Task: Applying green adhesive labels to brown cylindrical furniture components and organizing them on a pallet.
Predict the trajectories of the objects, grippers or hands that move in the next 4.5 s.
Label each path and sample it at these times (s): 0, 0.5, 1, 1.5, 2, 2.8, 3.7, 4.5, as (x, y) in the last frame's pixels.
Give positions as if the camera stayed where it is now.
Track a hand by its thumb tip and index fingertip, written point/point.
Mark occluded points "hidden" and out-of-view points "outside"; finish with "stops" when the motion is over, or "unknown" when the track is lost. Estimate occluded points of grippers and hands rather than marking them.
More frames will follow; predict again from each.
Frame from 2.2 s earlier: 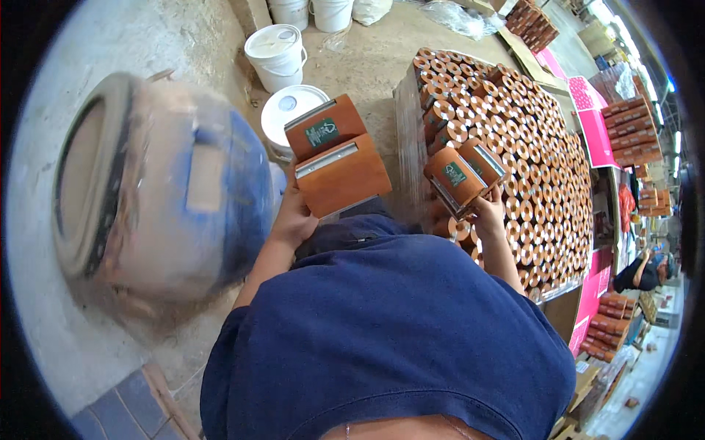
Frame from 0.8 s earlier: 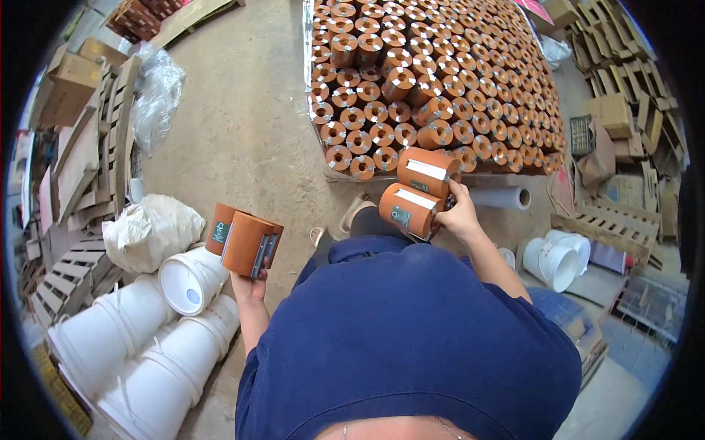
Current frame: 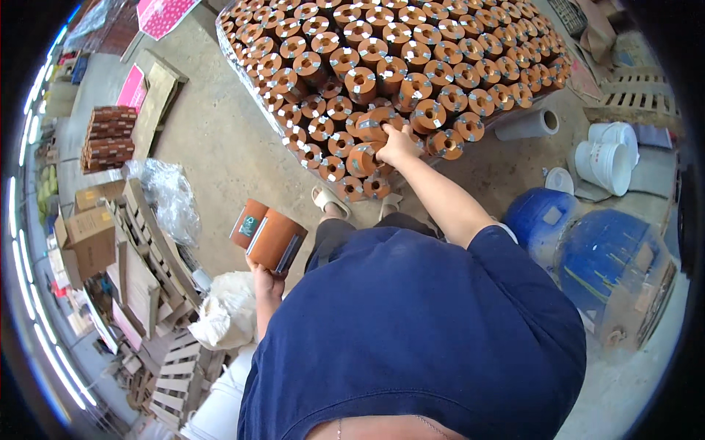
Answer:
bunch of brown cylinders: (269, 236) (269, 164) (268, 160) (283, 149) (297, 136) (325, 102) (322, 103) (309, 98)
bunch of brown cylinders: (380, 141) (387, 118) (388, 115) (389, 118) (389, 116) (387, 107) stops
left hand: (265, 252)/(250, 243) (258, 182)/(249, 157) (254, 178)/(253, 150) (267, 163)/(274, 135) (283, 150)/(299, 125) (316, 120)/(338, 104) (314, 126)/(337, 109) (306, 135)/(312, 104)
right hand: (382, 158)/(387, 127) (385, 132)/(395, 110) (380, 128)/(392, 106) (370, 138)/(374, 114) (371, 163)/(377, 135) (411, 169)/(436, 151) (342, 129)/(347, 95) (332, 99)/(336, 67)

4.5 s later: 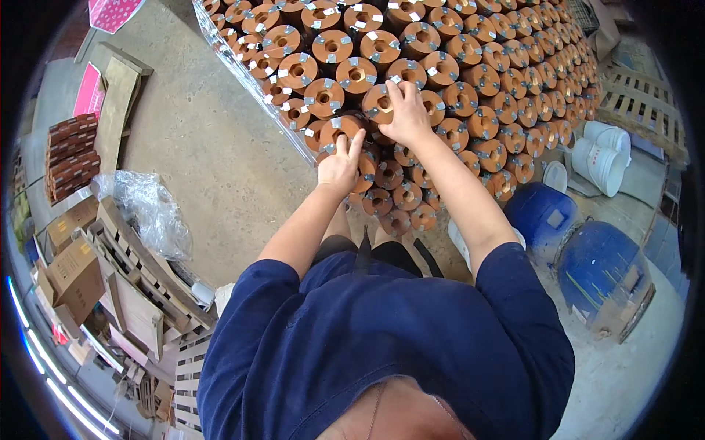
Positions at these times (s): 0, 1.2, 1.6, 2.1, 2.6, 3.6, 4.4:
bunch of brown cylinders: (358, 123) (379, 136) (377, 123) (381, 119) (381, 119) (381, 119) hidden
left hand: (350, 168)/(359, 130) (388, 157)/(395, 139) (365, 146)/(366, 127) (312, 208)/(309, 194) (282, 197)/(279, 184) (451, 253)/(446, 237) (525, 201)/(520, 187)
right hand: (386, 124)/(393, 84) (393, 160)/(401, 151) (397, 138)/(406, 141) (398, 137)/(416, 134) (418, 179)/(426, 175) (469, 304)/(468, 304) (537, 240)/(536, 240)

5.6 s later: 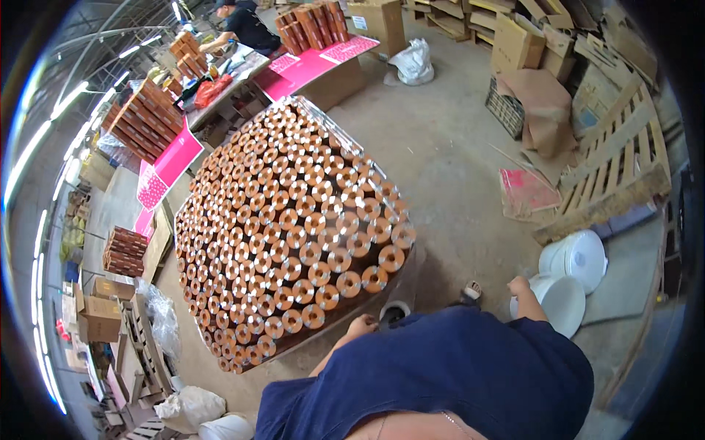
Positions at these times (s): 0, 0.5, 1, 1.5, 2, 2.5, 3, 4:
left hand: (376, 325)/(371, 318) (404, 247)/(393, 240) (397, 233)/(379, 231) (368, 147)/(351, 142) (352, 147)/(338, 155) (312, 118)/(303, 121) (275, 84)/(278, 87) (246, 87)/(247, 94)
right hand: (508, 289)/(510, 291) (543, 247)/(544, 249) (546, 238)/(547, 241) (497, 153)/(498, 154) (466, 100)/(469, 103) (379, 71)/(380, 71) (374, 70)/(380, 69) (346, 53)/(350, 53)

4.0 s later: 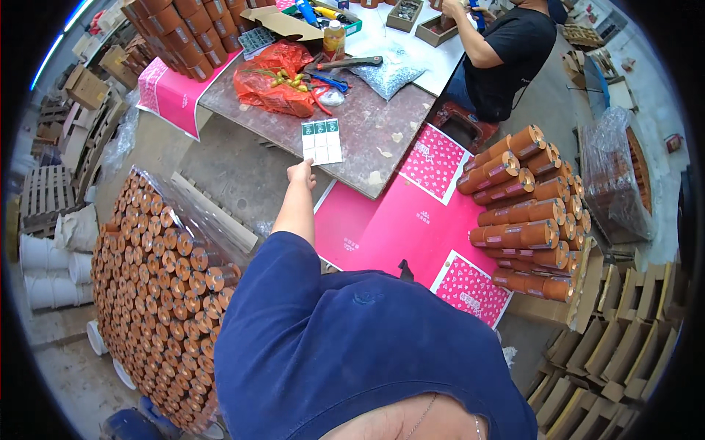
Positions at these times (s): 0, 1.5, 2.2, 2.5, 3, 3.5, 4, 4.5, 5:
white sheet of green labels: (322, 142) (446, 237) (447, 238) (446, 231) (440, 228) (423, 217) (365, 165) stops
green adhesive label: (332, 125) (471, 221) (470, 226) (470, 215) (453, 213) (473, 207) (480, 222) (453, 224) (471, 249)
green adhesive label: (319, 128) (450, 213) (451, 214) (449, 206) (431, 209) (426, 190) (363, 145) stops
left hand: (313, 160)/(306, 165) (443, 237)/(447, 217) (451, 233)/(458, 219) (447, 224)/(452, 213) (448, 229)/(450, 222) (425, 204)/(428, 195) (367, 156)/(360, 150) (450, 211)/(443, 222) (471, 256)/(469, 258)
right hand: (451, 317)/(454, 321) (465, 206)/(465, 202) (477, 213)/(468, 214) (470, 229)/(481, 225) (459, 234)/(462, 227) (482, 220)/(478, 217) (488, 235)/(481, 231) (459, 230)/(462, 225) (480, 248)/(478, 249)

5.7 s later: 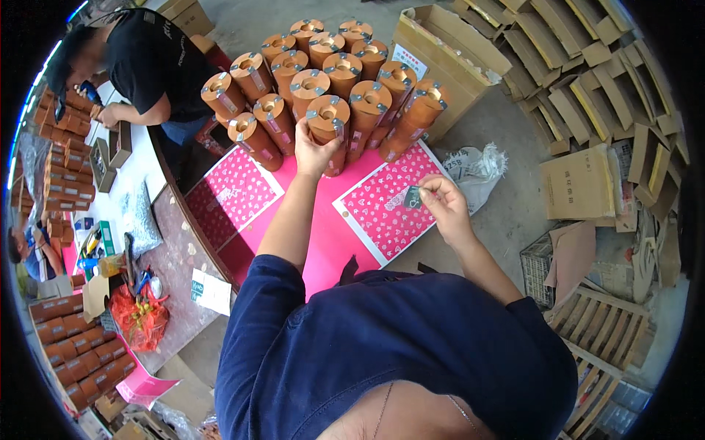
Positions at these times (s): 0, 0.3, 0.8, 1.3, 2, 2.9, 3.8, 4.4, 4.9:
green adhesive label: (413, 197) (386, 179) (303, 250) (287, 269) (284, 274) (276, 281) (285, 281) (297, 273) (289, 268)
brown cylinder with metal strip: (327, 119) (313, 164) (289, 254) (272, 284) (271, 289) (263, 296) (269, 302) (276, 291) (268, 287)
left hand: (342, 138)/(314, 118) (305, 165)/(303, 152) (269, 248)/(277, 224) (285, 287)/(260, 246) (289, 291)/(254, 250) (282, 300)/(247, 256) (278, 301)/(255, 257) (260, 273)/(256, 250) (257, 273)/(255, 255)
right hand: (421, 193)/(422, 189) (395, 174)/(395, 171) (302, 239)/(302, 235) (281, 259)/(284, 254) (277, 267)/(283, 261) (268, 275)/(277, 269) (268, 274)/(272, 211) (274, 282)/(272, 225) (282, 291)/(257, 231)

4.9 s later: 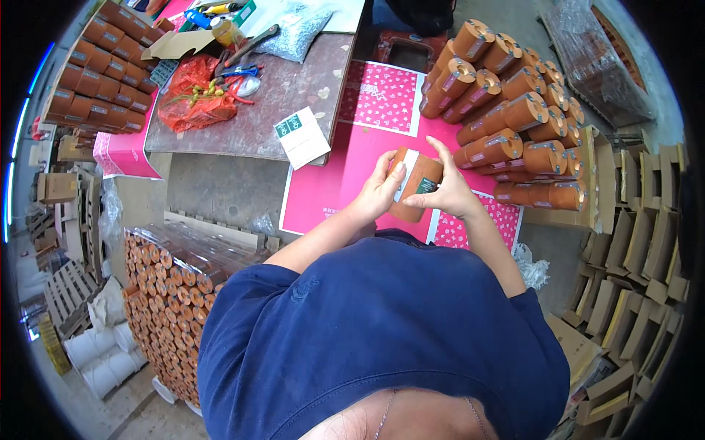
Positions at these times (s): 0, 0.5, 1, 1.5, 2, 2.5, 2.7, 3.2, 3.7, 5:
white sheet of green labels: (301, 137) (301, 137) (302, 138) (335, 157) (370, 171) (376, 195) (368, 195) (353, 164) (304, 130) (418, 134)
brown cylinder with metal strip: (413, 185) (385, 174) (377, 189) (381, 195) stops
green adhesive label: (293, 123) (293, 123) (294, 123) (330, 136) (370, 144) (372, 155) (372, 158) (374, 140) (398, 142) (558, 223)
left hand: (403, 165)/(400, 153) (299, 163)/(280, 159) (300, 156)/(298, 167) (334, 182)/(330, 176) (366, 162)/(366, 155) (382, 174)/(385, 167) (378, 174)/(380, 165) (344, 146)/(349, 142) (292, 126)/(281, 124) (525, 193)/(540, 149)
right hand: (410, 198)/(430, 141) (378, 182)/(393, 156) (381, 197)/(390, 175) (352, 142)/(353, 134) (394, 162)/(396, 144) (397, 177)/(396, 166) (392, 177)/(391, 168) (400, 144)/(395, 143) (417, 153)/(414, 150) (549, 226)/(551, 226)

